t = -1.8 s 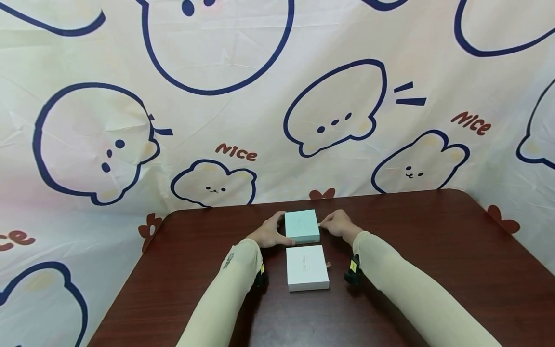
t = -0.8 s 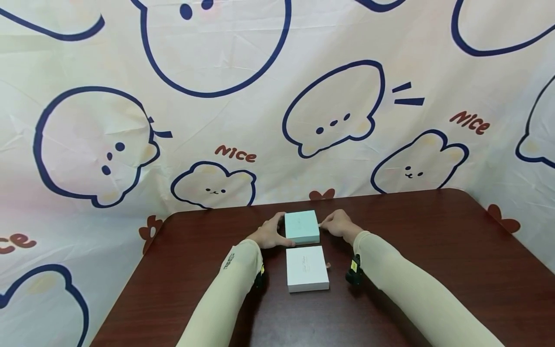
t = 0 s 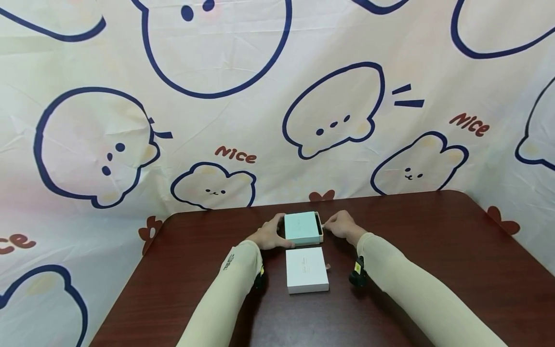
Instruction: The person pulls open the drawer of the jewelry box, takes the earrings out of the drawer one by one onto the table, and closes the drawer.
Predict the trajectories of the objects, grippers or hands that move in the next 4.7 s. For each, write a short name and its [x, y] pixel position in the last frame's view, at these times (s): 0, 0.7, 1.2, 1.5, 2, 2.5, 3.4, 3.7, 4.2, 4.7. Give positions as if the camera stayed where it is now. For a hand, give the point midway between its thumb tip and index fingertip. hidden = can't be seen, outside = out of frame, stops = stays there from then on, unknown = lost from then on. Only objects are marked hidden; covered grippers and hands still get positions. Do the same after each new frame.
right hand: [319, 226] [320, 227] [323, 226] [323, 226] [326, 226] [328, 226] [331, 226] [332, 226] stops

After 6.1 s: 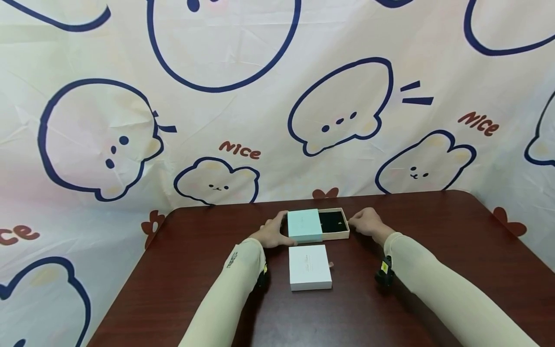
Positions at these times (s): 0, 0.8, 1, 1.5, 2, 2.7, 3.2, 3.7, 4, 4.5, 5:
right hand: [345, 224] [348, 222] [349, 222] [349, 222] [350, 222] [353, 211] [351, 207] [345, 205] [339, 205] [331, 209] [324, 214]

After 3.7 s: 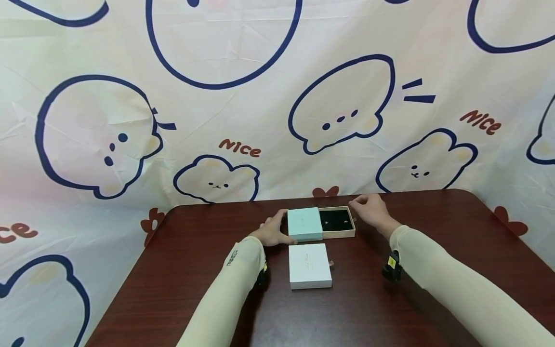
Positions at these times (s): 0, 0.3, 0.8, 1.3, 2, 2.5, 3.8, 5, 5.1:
right hand: [345, 203] [339, 203] [331, 207] [325, 213] [322, 218] [322, 221] [325, 225] stops

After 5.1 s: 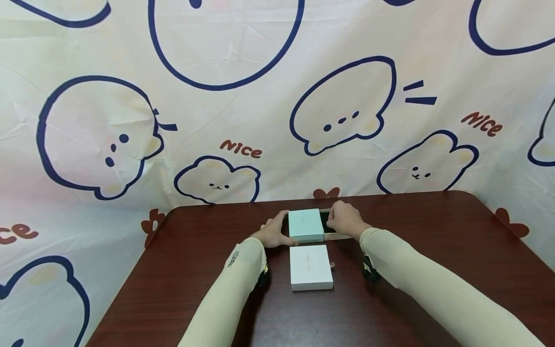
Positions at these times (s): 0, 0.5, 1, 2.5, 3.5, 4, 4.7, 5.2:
small stud earring: [327, 225] [328, 223] [330, 220] [341, 210] [350, 207] [356, 206] [362, 209] [364, 213]
right hand: [328, 224] [330, 221] [330, 219] [338, 210] [349, 207] [354, 206] [359, 209] [360, 213]

